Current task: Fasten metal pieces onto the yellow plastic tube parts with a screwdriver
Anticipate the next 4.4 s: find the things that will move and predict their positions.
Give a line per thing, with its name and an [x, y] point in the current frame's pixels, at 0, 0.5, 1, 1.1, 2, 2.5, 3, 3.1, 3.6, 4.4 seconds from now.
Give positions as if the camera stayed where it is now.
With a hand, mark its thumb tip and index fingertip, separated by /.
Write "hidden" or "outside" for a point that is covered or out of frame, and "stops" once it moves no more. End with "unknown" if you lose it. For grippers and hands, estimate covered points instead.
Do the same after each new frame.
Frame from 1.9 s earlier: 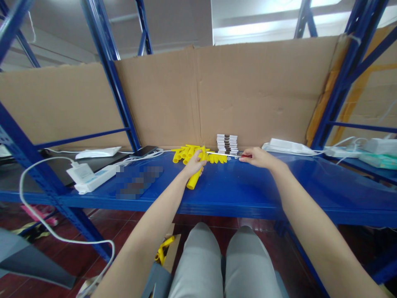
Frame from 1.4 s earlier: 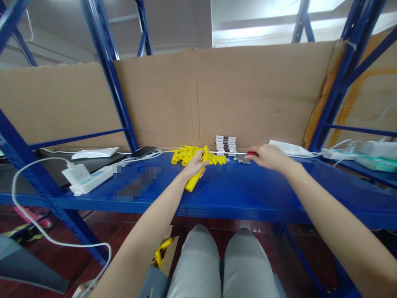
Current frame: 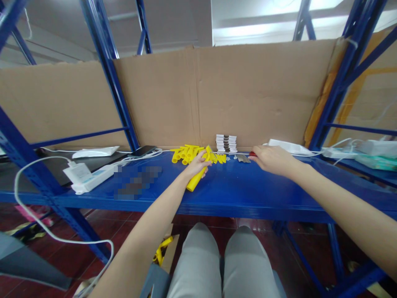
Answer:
red-handled screwdriver: [249, 154] [247, 156] [249, 155] [249, 156] [249, 162] stops
right hand: [249, 155]/[254, 156] [248, 158]/[252, 157] [249, 156]/[252, 159] [249, 156]/[253, 162] [249, 164]/[250, 162] [250, 167]/[250, 165] [248, 166]/[250, 164] [250, 166]/[252, 165] stops

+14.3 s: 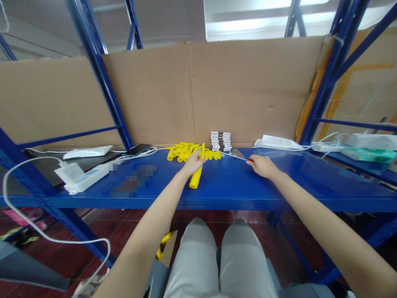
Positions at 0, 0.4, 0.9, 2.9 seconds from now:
red-handled screwdriver: [247, 160] [248, 163] [241, 161] [237, 160]
right hand: [248, 160]/[248, 163] [248, 163]/[249, 165] [242, 161]/[241, 161] [233, 141]/[231, 140]

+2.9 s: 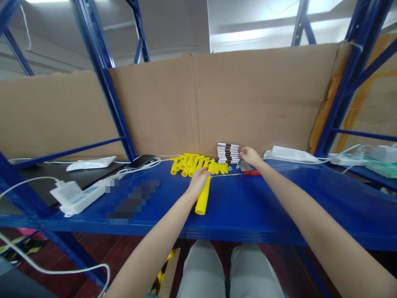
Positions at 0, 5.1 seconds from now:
yellow plastic scraper handle: [203, 195] [230, 173]
black and white paper sleeve: [234, 147] [218, 159]
right hand: [241, 152]/[239, 151] [229, 154]/[232, 159]

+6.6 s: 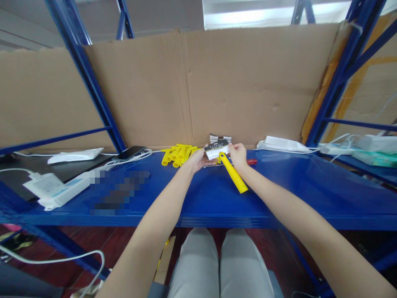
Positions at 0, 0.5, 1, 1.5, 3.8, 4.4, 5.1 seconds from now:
yellow plastic scraper handle: [233, 172] [233, 170] [226, 166] [227, 169] [321, 167] stops
black and white paper sleeve: [217, 150] [221, 147] [211, 145] [211, 146] [310, 155] stops
yellow plastic scraper handle: hidden hidden hidden hidden [182, 149] [183, 149] [199, 131]
left hand: [209, 144]/[215, 147] [217, 145]/[219, 148] [209, 147]/[209, 146] [209, 148]/[210, 148] [189, 156]/[186, 150] [184, 157]/[185, 151] [193, 143]/[198, 132]
right hand: [229, 143]/[231, 147] [234, 141]/[235, 146] [217, 148]/[221, 140] [217, 159]/[212, 146] unknown

